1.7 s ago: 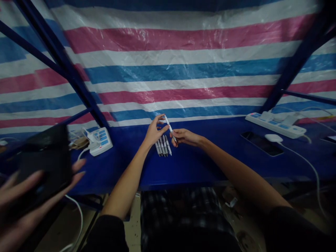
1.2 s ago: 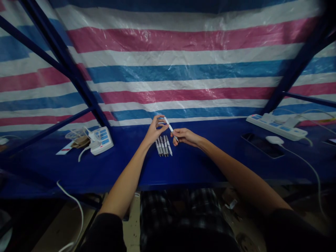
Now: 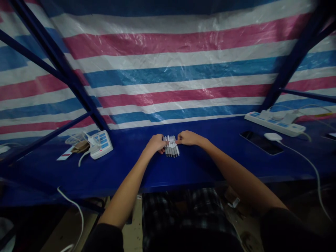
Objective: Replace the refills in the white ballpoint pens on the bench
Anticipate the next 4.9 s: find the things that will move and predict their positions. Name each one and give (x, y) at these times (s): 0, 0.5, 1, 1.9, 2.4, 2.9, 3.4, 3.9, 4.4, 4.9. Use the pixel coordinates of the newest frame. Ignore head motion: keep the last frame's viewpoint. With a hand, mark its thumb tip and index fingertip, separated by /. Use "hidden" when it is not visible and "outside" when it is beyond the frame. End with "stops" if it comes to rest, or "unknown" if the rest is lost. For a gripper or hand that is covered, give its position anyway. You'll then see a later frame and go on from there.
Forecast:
white ballpoint pen: (176, 146) (182, 145) (189, 142) (176, 131) (175, 131) (174, 131) (174, 131) (170, 132) stops
left hand: (169, 143)/(166, 139) (167, 130)/(162, 128) (161, 127)/(161, 125) (176, 132)/(176, 132) (175, 132)/(176, 134) (175, 132)/(176, 132) (175, 133)/(177, 129) (172, 132)/(176, 129) (168, 130)/(174, 128) (172, 132)/(176, 128)
right hand: (175, 144)/(180, 143) (179, 140)/(187, 141) (185, 141)/(190, 141) (178, 129)/(179, 134) (177, 131)/(177, 131) (176, 132)/(177, 128) (176, 131)/(177, 127) (179, 130)/(178, 126) (182, 121)/(181, 124) (178, 127)/(179, 128)

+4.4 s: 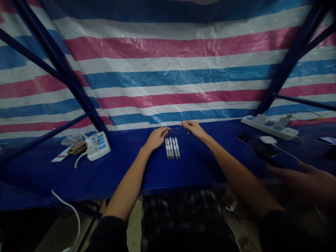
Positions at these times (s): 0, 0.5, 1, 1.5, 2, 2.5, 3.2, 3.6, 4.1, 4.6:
white ballpoint pen: (165, 132) (167, 133) (162, 129) (160, 127) (163, 129) (169, 133) (165, 131) (166, 131) (170, 133) (171, 133)
left hand: (167, 132)/(172, 130) (171, 134)/(175, 130) (160, 123)/(160, 120) (167, 128)/(164, 126) (168, 131)/(167, 128) (173, 133)/(174, 132) (170, 132)/(170, 130) (170, 133)/(171, 131) (173, 134)/(174, 134) (173, 134)/(173, 132)
right hand: (181, 123)/(180, 127) (177, 129)/(178, 130) (185, 121)/(186, 124) (182, 121)/(185, 125) (183, 122)/(185, 125) (176, 129)/(180, 133) (181, 127)/(180, 126) (179, 130)/(178, 129) (175, 134)/(174, 132) (174, 133)/(174, 133)

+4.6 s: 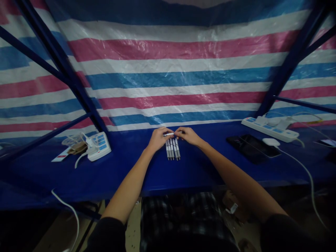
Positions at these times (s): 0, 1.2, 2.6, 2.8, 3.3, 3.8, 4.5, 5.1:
white ballpoint pen: (171, 134) (172, 135) (165, 148) (162, 147) (165, 134) (166, 128) (161, 132) (159, 150)
white ballpoint pen: (177, 148) (177, 148) (183, 147) (183, 147) (183, 149) (183, 149) (183, 149) (183, 141)
left hand: (174, 135)/(174, 133) (175, 136)/(175, 135) (166, 144)/(163, 137) (163, 143)/(161, 137) (164, 129)/(166, 127) (167, 127)/(169, 123) (163, 132)/(164, 128) (163, 144)/(163, 138)
right hand: (174, 135)/(174, 135) (175, 135)/(175, 136) (178, 145)/(188, 147) (180, 138)/(188, 142) (167, 144)/(164, 129) (164, 148)/(162, 138) (174, 132)/(173, 130) (181, 142)/(187, 146)

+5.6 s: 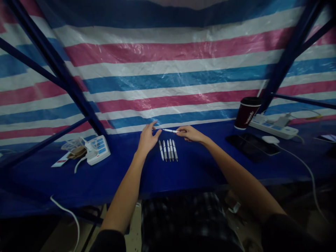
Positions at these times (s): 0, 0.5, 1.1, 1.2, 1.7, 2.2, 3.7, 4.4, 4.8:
white ballpoint pen: (172, 131) (174, 136) (169, 136) (167, 137) (171, 136) (169, 137) (164, 135) (160, 130) (153, 130)
left hand: (162, 132)/(158, 123) (174, 138)/(176, 137) (171, 137)/(172, 140) (171, 138)/(172, 139) (171, 138)/(172, 137) (171, 139)/(172, 138) (167, 135)/(170, 134) (164, 130)/(165, 128) (151, 123)/(152, 121)
right hand: (175, 134)/(175, 134) (174, 133)/(178, 138) (172, 136)/(170, 136) (171, 134)/(171, 135) (172, 136)/(173, 131) (171, 136)/(173, 132) (174, 131)/(175, 133) (179, 126)/(180, 127) (184, 121)/(187, 123)

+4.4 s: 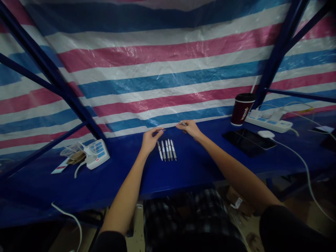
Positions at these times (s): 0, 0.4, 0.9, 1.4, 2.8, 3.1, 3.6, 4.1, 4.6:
white ballpoint pen: (156, 132) (150, 132) (155, 131) (163, 137) (166, 136) (166, 137) (167, 136) (166, 137) (163, 134)
left hand: (162, 131)/(162, 129) (149, 124)/(149, 123) (161, 131)/(161, 130) (170, 138)/(168, 135) (168, 138)/(169, 131) (169, 138)/(169, 130) (168, 138)/(168, 130) (169, 138)/(169, 136) (161, 130)/(158, 122)
right hand: (176, 126)/(178, 127) (180, 121)/(184, 123) (176, 124)/(179, 126) (171, 134)/(173, 134) (171, 137)/(169, 134) (169, 136)/(170, 137) (170, 136)/(171, 137) (170, 137)/(171, 138) (165, 139)/(167, 142)

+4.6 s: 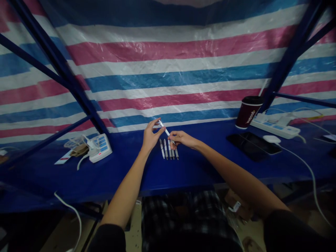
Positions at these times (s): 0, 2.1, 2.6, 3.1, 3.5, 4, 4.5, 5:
white ballpoint pen: (166, 132) (162, 149) stops
white ballpoint pen: (176, 150) (176, 150) (175, 150) (175, 149) (178, 150) (176, 130) (174, 135) (172, 134)
black smartphone: (243, 146) (238, 146) (178, 134) (132, 148) stops
left hand: (165, 128)/(162, 119) (158, 132)/(157, 129) (180, 131)/(182, 134) (132, 145)/(131, 144) (134, 144)/(126, 144) (174, 132)/(175, 124) (175, 136)/(175, 137) (173, 136)/(173, 134)
right hand: (168, 137)/(169, 140) (238, 152)/(248, 141) (184, 143)/(188, 131) (173, 146)/(182, 148) (179, 147)/(188, 149) (179, 134)/(181, 136) (174, 132)/(178, 137) (173, 134)/(176, 129)

